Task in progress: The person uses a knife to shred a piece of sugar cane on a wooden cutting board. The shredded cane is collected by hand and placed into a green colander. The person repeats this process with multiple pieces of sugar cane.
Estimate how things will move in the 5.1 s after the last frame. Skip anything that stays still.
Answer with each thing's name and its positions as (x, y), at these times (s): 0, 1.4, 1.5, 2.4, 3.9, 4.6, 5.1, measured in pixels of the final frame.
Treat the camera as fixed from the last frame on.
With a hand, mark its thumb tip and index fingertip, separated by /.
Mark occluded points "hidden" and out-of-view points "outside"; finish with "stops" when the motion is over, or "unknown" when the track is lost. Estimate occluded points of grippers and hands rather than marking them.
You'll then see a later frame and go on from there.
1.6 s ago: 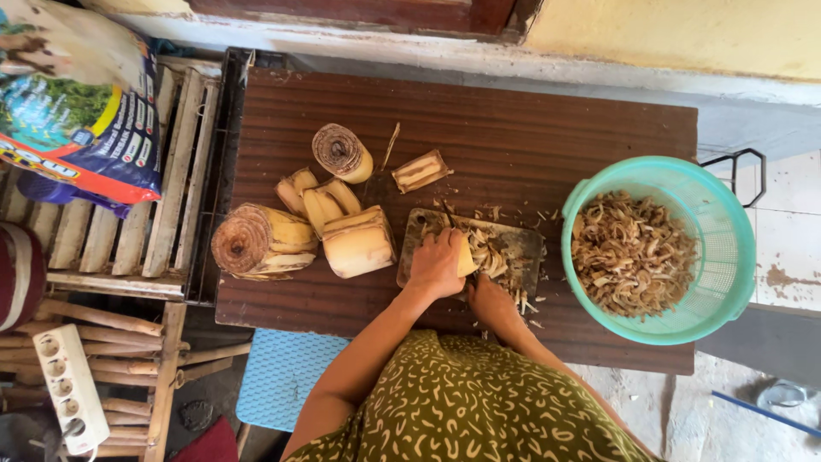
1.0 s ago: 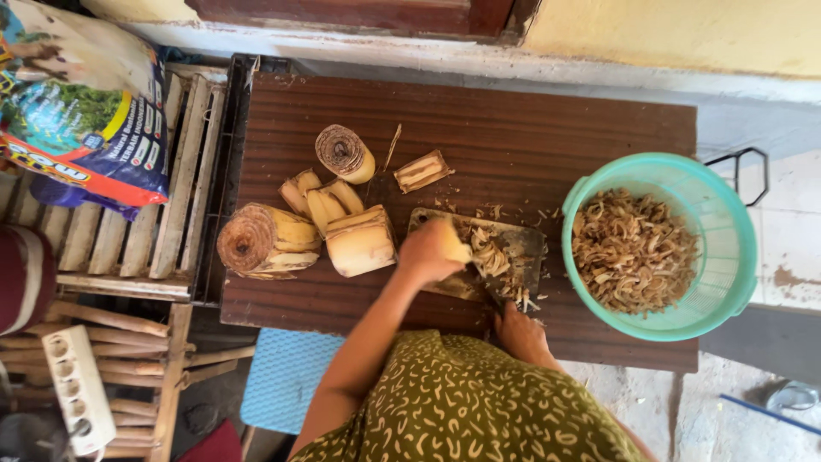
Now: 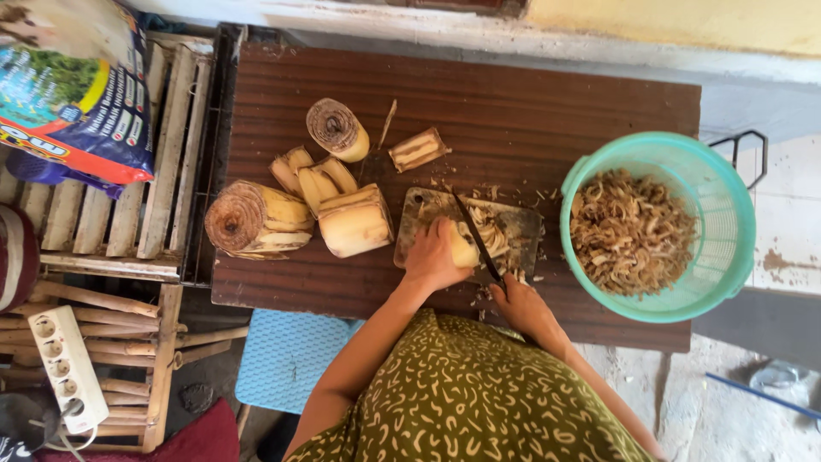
right hand: (493, 285)/(504, 284) (480, 277)/(493, 277) (478, 274)/(491, 274) (486, 292)/(500, 290) (481, 283)/(494, 282) (472, 273)/(487, 272) (492, 291)/(503, 290)

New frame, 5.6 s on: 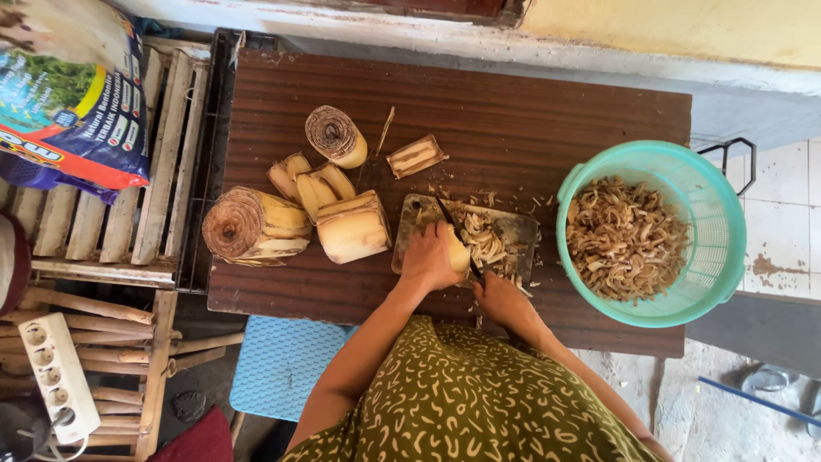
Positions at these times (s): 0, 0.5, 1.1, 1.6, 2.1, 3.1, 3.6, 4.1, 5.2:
long dark knife: (470, 259) (472, 266) (489, 258) (496, 263) (495, 257) (473, 253) (476, 255) (499, 260) (477, 263)
left hand: (463, 278)/(441, 225) (458, 275)/(439, 221) (454, 277)/(440, 215) (455, 287)/(450, 229) (452, 283)/(449, 229) (455, 282)/(453, 237) (450, 279)/(454, 240) (458, 270)/(446, 224) (451, 270)/(435, 220)
right hand: (476, 285)/(489, 286) (475, 283)/(489, 282) (493, 284)/(504, 281) (499, 290)/(505, 292) (495, 285)/(503, 289) (477, 276)/(489, 275) (480, 280)/(487, 280) (506, 286)/(497, 276) (483, 292)/(497, 289)

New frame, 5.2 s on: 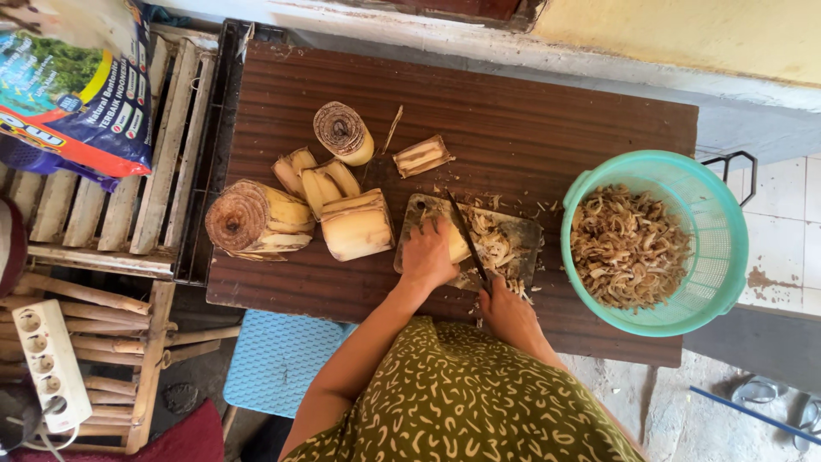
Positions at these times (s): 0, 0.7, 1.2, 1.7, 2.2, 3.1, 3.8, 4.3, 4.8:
right hand: (483, 292)/(497, 290) (478, 295)/(493, 293) (480, 294)/(495, 291) (477, 294)/(489, 293) (477, 286)/(490, 283) (467, 286)/(481, 281) (493, 305)/(505, 300) (479, 292)/(490, 286) (479, 293)/(491, 291)

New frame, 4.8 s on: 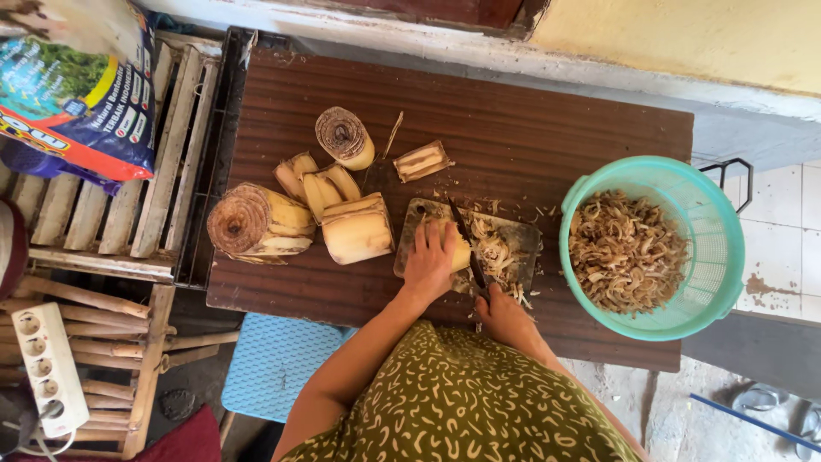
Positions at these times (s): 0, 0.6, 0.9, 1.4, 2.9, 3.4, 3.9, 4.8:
long dark knife: (475, 264) (466, 258) (469, 269) (468, 263) (477, 267) (479, 269) (462, 253) (462, 252)
left hand: (451, 271)/(450, 221) (442, 249)/(451, 219) (448, 271)/(449, 222) (448, 268)/(434, 212) (458, 284)/(457, 230) (454, 282)/(449, 225) (452, 283)/(448, 228) (455, 280)/(451, 222)
right hand: (480, 298)/(492, 296) (469, 281)/(481, 281) (469, 295)/(484, 294) (472, 283)/(486, 276) (480, 296)/(495, 295) (484, 298)/(498, 294) (466, 283)/(478, 280) (463, 274)/(475, 272)

